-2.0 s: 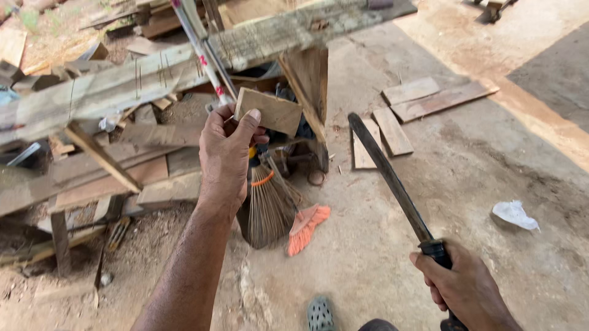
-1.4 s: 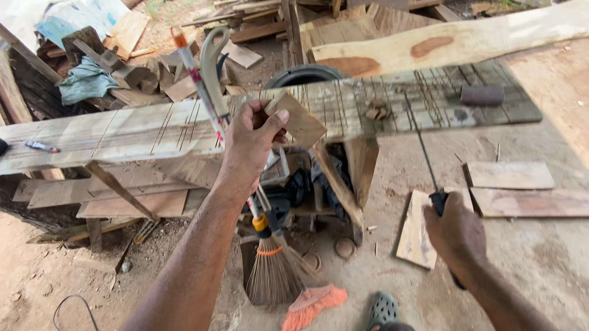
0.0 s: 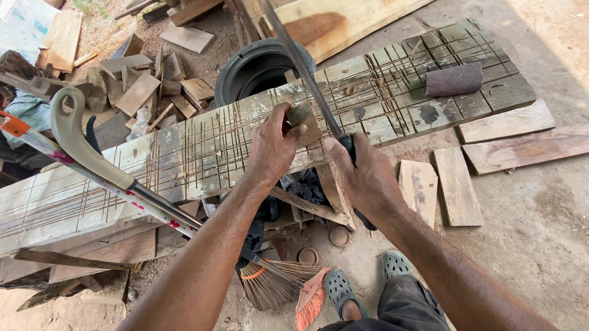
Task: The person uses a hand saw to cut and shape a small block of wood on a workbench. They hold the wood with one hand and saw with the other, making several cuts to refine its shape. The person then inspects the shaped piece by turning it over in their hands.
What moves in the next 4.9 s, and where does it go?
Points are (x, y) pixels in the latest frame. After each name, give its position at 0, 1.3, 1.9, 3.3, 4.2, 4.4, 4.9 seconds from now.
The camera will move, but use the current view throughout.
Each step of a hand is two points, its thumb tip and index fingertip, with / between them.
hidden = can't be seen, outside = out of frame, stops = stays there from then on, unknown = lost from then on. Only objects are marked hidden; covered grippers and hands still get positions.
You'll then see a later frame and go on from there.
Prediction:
machete with black handle: (322, 103) (316, 118) (324, 109) (326, 112) (322, 139) (331, 106) (330, 114)
left hand: (308, 126)/(295, 109) (298, 130)/(287, 115) stops
right hand: (332, 145)/(346, 158) (325, 157)/(335, 165) (330, 154)/(340, 164) (335, 163)/(341, 168) (327, 170)/(337, 181) (338, 158)/(344, 168) (336, 156)/(343, 164)

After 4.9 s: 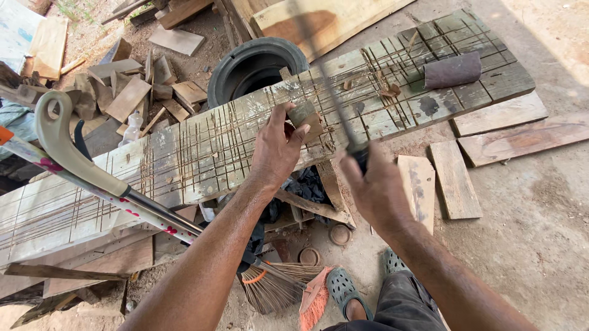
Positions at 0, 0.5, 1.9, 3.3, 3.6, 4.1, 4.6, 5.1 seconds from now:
machete with black handle: (339, 109) (338, 135) (335, 144) (334, 150) (336, 150) (335, 149) (324, 145) (324, 148)
small wooden block: (305, 120) (303, 119) (301, 118) (297, 116) (283, 110) (288, 113) (290, 121) (286, 122)
left hand: (307, 127)/(292, 108) (306, 127)/(293, 107) (302, 127)/(292, 107) (292, 121)/(278, 111) (264, 103)/(275, 111) (282, 112)/(270, 103) (291, 133)/(277, 112) (294, 130)/(278, 108)
right hand: (345, 154)/(354, 162) (342, 161)/(353, 176) (339, 166)/(351, 176) (339, 176)/(347, 189) (339, 174)/(349, 187) (339, 174)/(352, 186) (328, 173)/(339, 187) (331, 177)/(340, 189)

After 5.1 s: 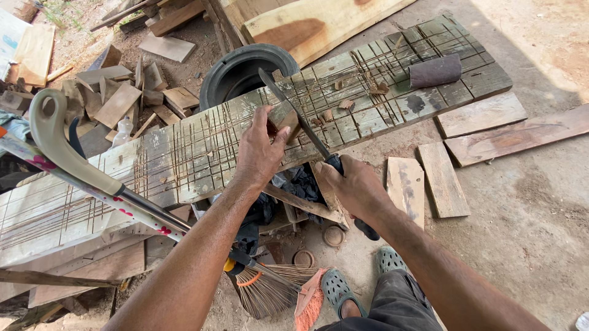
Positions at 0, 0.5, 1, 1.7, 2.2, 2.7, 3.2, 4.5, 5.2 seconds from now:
machete with black handle: (320, 145) (322, 148) (327, 149) (328, 155) (330, 151) (350, 152) (350, 153) (348, 149) (338, 146)
small wooden block: (283, 120) (283, 120) (289, 126) (298, 133) (275, 117) (293, 125) (296, 120) (298, 125) (302, 131)
left hand: (291, 128)/(275, 106) (290, 127)/(274, 106) (290, 136)/(281, 116) (302, 146)/(284, 123) (271, 121)/(273, 119) (278, 125)/(281, 124) (288, 144)/(277, 116) (286, 138)/(280, 126) (298, 154)/(278, 130)
right hand: (327, 173)/(336, 185) (328, 172)/(338, 184) (329, 175)/(340, 181) (327, 181)/(340, 191) (335, 176)/(346, 192) (351, 184)/(363, 199) (352, 186)/(363, 201) (352, 184)/(364, 202) (343, 179)/(360, 195)

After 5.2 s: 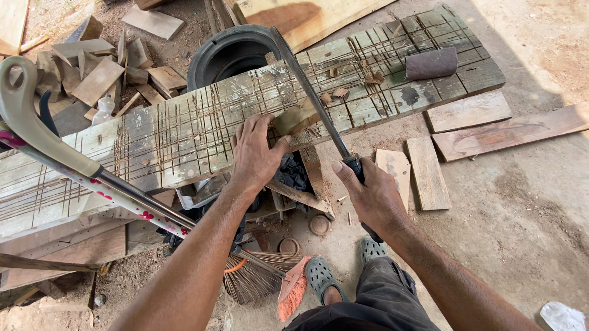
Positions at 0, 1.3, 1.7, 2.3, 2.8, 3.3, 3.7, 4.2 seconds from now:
machete with black handle: (333, 133) (312, 125) (309, 97) (310, 108) (322, 98) (314, 101) (308, 134) (307, 133)
small wooden block: (296, 117) (297, 116) (294, 90) (296, 101) (301, 75) (293, 83) (296, 129) (296, 128)
left hand: (292, 140)/(272, 116) (290, 139)/(274, 119) (271, 139)/(248, 114) (241, 148)/(233, 132) (245, 156)/(236, 138) (243, 158)/(234, 135) (228, 156)/(220, 134) (224, 156)/(213, 135)
right hand: (337, 167)/(352, 185) (318, 156)/(334, 172) (317, 142)/(331, 153) (321, 165)/(333, 169) (327, 160)/(338, 161) (324, 157)/(334, 157) (317, 172)/(332, 175) (317, 175)/(334, 177)

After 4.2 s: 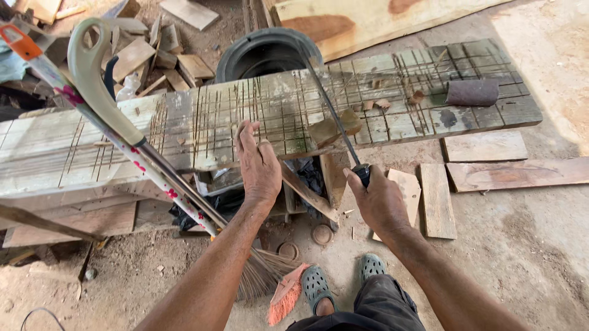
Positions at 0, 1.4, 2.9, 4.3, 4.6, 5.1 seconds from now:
machete with black handle: (343, 134) (343, 118) (349, 135) (363, 105) (351, 141) (351, 141)
small wooden block: (334, 128) (334, 114) (343, 120) stops
left hand: (263, 142)/(255, 121) (269, 139)/(262, 121) (330, 143)/(318, 118) stops
right hand: (348, 174)/(361, 180) (349, 173)/(359, 179) (355, 172)/(360, 185) (364, 157)/(365, 170) (352, 167)/(357, 188) (353, 167)/(358, 188)

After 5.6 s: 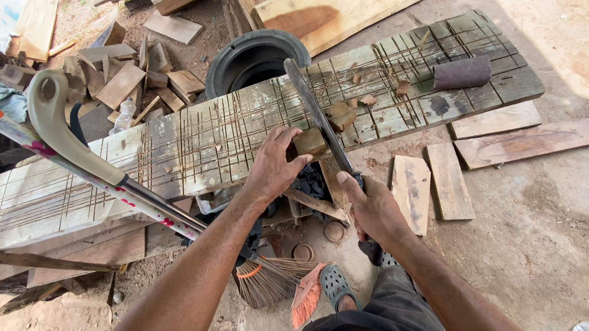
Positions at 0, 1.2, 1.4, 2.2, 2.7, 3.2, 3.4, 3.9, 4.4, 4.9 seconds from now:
machete with black handle: (335, 149) (347, 107) (337, 153) (338, 145) (335, 151) (336, 148) (355, 107) stops
right hand: (343, 178)/(351, 200) (355, 163)/(360, 176) (342, 178)/(349, 185) (343, 176)/(355, 195) (341, 180)/(352, 202) (341, 177)/(347, 198) (356, 167)/(359, 172) (355, 169)/(358, 178) (347, 170)/(355, 185) (346, 166)/(354, 180)

